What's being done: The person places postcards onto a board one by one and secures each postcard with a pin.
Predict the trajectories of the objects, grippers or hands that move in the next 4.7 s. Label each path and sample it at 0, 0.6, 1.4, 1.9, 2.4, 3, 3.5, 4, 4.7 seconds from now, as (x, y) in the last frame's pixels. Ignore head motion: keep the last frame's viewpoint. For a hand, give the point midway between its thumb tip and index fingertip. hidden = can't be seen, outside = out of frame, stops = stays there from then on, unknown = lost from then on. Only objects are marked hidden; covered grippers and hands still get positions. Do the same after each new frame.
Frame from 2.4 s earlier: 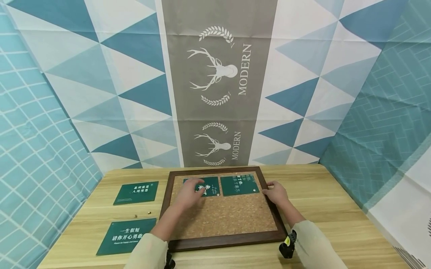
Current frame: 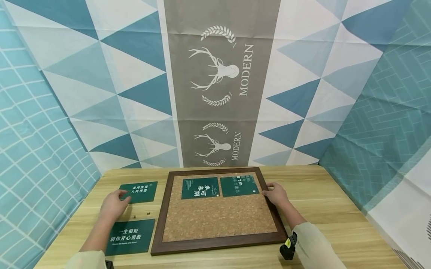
green postcard reading 星河滚烫 人间理想: (136, 193) (136, 193) (136, 193) (135, 193) (134, 193) (137, 187) (137, 184) (144, 183) (152, 187)
left hand: (121, 196) (117, 198) (116, 201) (112, 202) (111, 203) (109, 191) (110, 189) (116, 189) (124, 192)

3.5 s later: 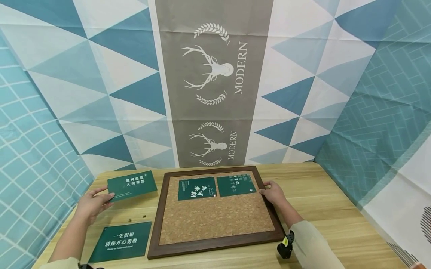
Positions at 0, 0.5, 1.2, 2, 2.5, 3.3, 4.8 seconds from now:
green postcard reading 星河滚烫 人间理想: (132, 186) (139, 185) (147, 189) (158, 194) (163, 197) (171, 204) (190, 213)
left hand: (104, 192) (110, 192) (119, 195) (130, 197) (135, 200) (143, 206) (165, 211)

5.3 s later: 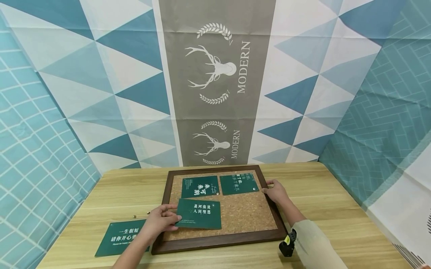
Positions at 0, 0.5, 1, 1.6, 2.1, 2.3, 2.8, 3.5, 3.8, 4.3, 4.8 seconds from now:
left hand: (174, 213) (175, 217) (176, 220) (176, 222) (176, 222) (173, 221) (162, 217) (152, 216) (146, 214) (137, 214) (140, 215)

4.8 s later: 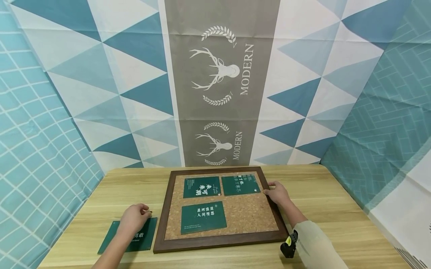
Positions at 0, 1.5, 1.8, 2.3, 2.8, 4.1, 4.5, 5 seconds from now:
small gold pin: (150, 211) (152, 210) (157, 209) (162, 209) (168, 209) (178, 208) (180, 208) (182, 207)
left hand: (143, 214) (145, 215) (150, 213) (156, 213) (161, 212) (173, 212) (175, 211) (177, 210)
right hand: (264, 189) (264, 189) (263, 189) (262, 187) (245, 188) (208, 211) (205, 217) (206, 219)

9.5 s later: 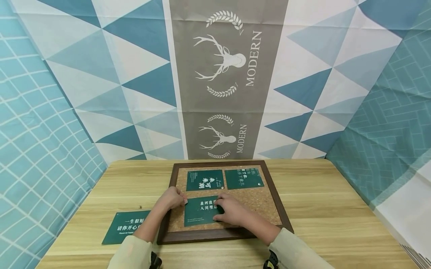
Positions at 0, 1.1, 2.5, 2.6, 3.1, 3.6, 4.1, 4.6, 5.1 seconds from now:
left hand: (181, 203) (180, 204) (179, 204) (179, 205) (178, 205) (171, 203) (164, 204) (156, 204) (143, 206)
right hand: (209, 215) (210, 215) (210, 213) (211, 211) (231, 197) (249, 189) (265, 188) (269, 190) (269, 191)

